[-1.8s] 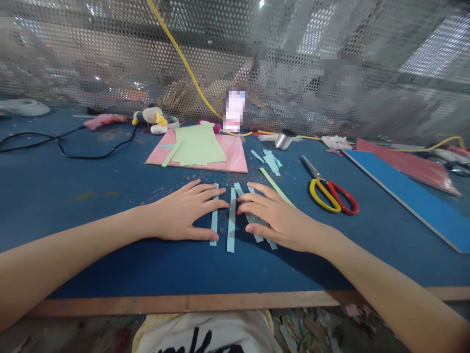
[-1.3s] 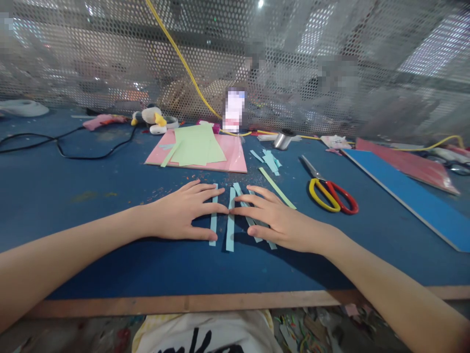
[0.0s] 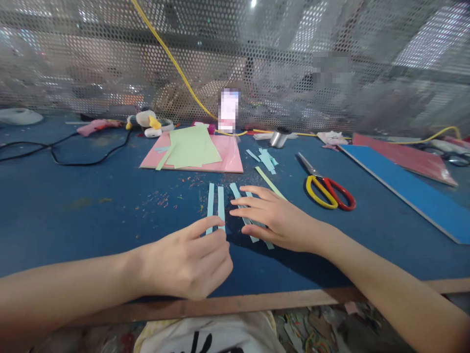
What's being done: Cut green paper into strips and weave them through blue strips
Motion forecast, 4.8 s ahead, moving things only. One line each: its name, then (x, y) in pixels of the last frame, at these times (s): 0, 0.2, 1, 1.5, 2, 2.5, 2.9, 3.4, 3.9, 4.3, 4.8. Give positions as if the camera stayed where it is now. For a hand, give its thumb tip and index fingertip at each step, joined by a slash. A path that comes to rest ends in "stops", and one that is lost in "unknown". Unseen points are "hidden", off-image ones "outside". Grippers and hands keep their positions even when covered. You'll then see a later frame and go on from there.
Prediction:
light blue paper strip: (244, 215) (244, 215) (244, 215) (244, 215) (242, 209) (236, 213) (234, 213) (233, 213) (233, 214) (233, 217) (234, 217)
left hand: (226, 258)/(220, 260) (226, 250)/(219, 255) (232, 263)/(240, 237) (225, 241)/(237, 210) (228, 240)/(233, 207) (226, 236)/(227, 201) (226, 237)/(227, 201) (229, 238)/(222, 196) (211, 260)/(220, 194) (215, 261)/(226, 197) (225, 279)/(247, 231)
right hand: (243, 230)/(231, 214) (243, 231)/(231, 215) (253, 214)/(246, 213) (258, 247)/(244, 223) (254, 225)/(242, 219) (245, 227)/(233, 223) (244, 228)/(231, 223) (242, 231)/(229, 225) (240, 235)/(229, 225) (237, 266)/(227, 228) (266, 238)/(244, 211)

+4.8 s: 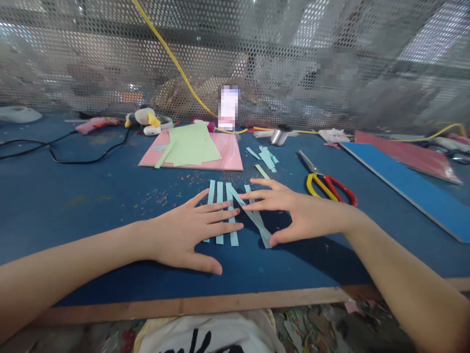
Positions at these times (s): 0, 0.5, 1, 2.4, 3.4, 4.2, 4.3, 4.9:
light green paper strip: (264, 174) (264, 174) (264, 174) (264, 174) (264, 174) (264, 174) (264, 174) (273, 186)
right hand: (265, 236)/(243, 208) (266, 240)/(248, 222) (263, 260)/(240, 214) (252, 221)/(236, 211) (264, 228)/(244, 188) (261, 201)/(253, 178) (269, 181)/(272, 181) (276, 189)/(274, 177)

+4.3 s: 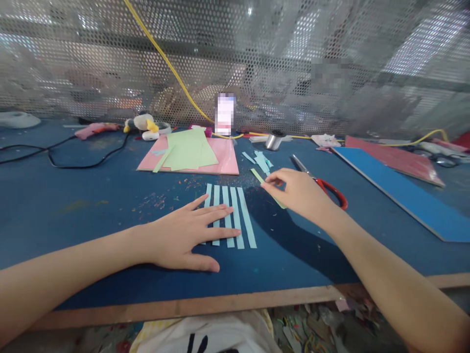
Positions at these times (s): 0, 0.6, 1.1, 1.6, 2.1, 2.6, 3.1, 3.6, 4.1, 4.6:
light green paper strip: (269, 188) (266, 189) (269, 183) (276, 182) (272, 181) (278, 177) (280, 171) (258, 191) stops
light green paper strip: hidden (267, 190) (269, 185) (275, 182) (272, 182) (280, 178) (283, 173) (268, 173) stops
left hand: (216, 273)/(241, 234) (218, 270)/(241, 233) (216, 262)/(239, 234) (216, 242)/(235, 223) (214, 214)/(225, 203) (213, 212)/(223, 206) (228, 183)/(234, 185) (229, 184)/(231, 187) (223, 185)/(224, 188) (215, 193)/(221, 193)
right hand: (262, 184)/(265, 184) (269, 192)/(268, 180) (275, 186)/(272, 174) (268, 181)/(276, 189) (275, 181)/(272, 181) (280, 175)/(278, 176) (278, 168)/(276, 170) (256, 190)/(260, 194) (254, 191)/(261, 197) (251, 192)/(259, 194)

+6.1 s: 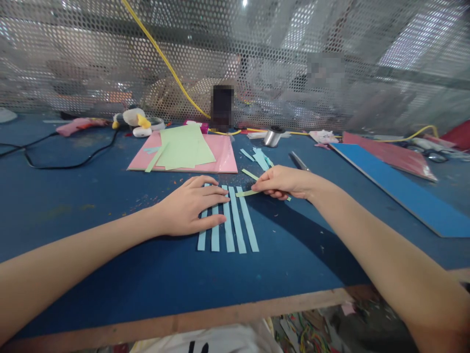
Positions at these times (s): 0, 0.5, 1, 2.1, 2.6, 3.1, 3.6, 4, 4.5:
light green paper strip: (259, 191) (259, 190) (258, 192) (255, 193) (254, 193) (251, 194) (245, 194) stops
left hand: (223, 219)/(229, 202) (223, 216)/(229, 201) (225, 219)/(229, 204) (224, 219)/(227, 204) (224, 221)/(235, 204) (224, 224)/(232, 207) (224, 216)/(233, 201) (215, 205)/(217, 184) (219, 207)/(224, 188)
right hand: (250, 191)/(261, 192) (247, 190)/(262, 191) (248, 191)/(254, 196) (247, 200)/(243, 192) (248, 197)/(243, 193) (248, 199)/(243, 194) (244, 199)/(239, 193) stops

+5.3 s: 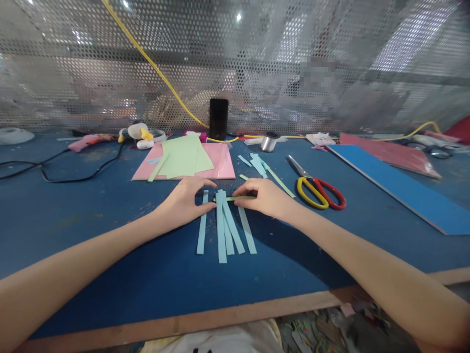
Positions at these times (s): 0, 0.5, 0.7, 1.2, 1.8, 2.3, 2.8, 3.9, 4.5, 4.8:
light blue paper strip: (220, 227) (221, 228) (220, 229) (217, 230) (217, 229) (217, 229) (217, 226) (215, 217) stops
light blue paper strip: (231, 223) (231, 222) (230, 224) (227, 223) (225, 221) (225, 221) (226, 219) (237, 205) (233, 219) (234, 218)
light green paper strip: (236, 199) (235, 199) (233, 200) (229, 200) stops
left hand: (215, 204)/(218, 190) (213, 201)/(212, 201) (212, 200)/(210, 202) (206, 199)/(202, 203) (227, 284)/(223, 219) (219, 255)/(211, 206) (214, 255)/(217, 198) (220, 251)/(216, 203) (220, 248)/(218, 204) (222, 244)/(220, 201)
right hand: (236, 202)/(233, 198) (234, 202)/(232, 198) (233, 203)/(229, 200) (234, 202)/(233, 199) (239, 197)/(235, 198) (236, 192)/(231, 190) (239, 237)/(219, 209) (244, 210)/(230, 205) (236, 232)/(229, 229) (237, 233)/(231, 228)

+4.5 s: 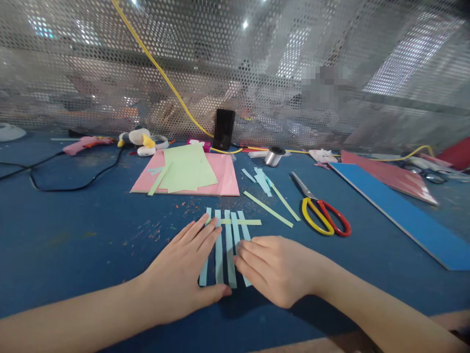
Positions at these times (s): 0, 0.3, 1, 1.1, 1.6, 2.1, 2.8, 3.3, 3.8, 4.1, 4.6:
left hand: (227, 289)/(225, 232) (230, 284)/(226, 229) (224, 278)/(226, 228) (214, 255)/(220, 222) (204, 239)/(209, 212) (207, 225)/(207, 221) (207, 223)/(207, 221) (204, 221)/(205, 214) (212, 248)/(212, 212) (213, 246)/(212, 210) (199, 258)/(201, 255)
right hand: (246, 273)/(237, 266) (246, 273)/(239, 264) (243, 313)/(242, 267) (246, 299)/(243, 259) (255, 229)/(246, 220) (258, 226)/(255, 224) (258, 231)/(256, 221) (255, 226)/(254, 224) (255, 245)/(240, 209) (254, 249)/(239, 209) (258, 233)/(263, 229)

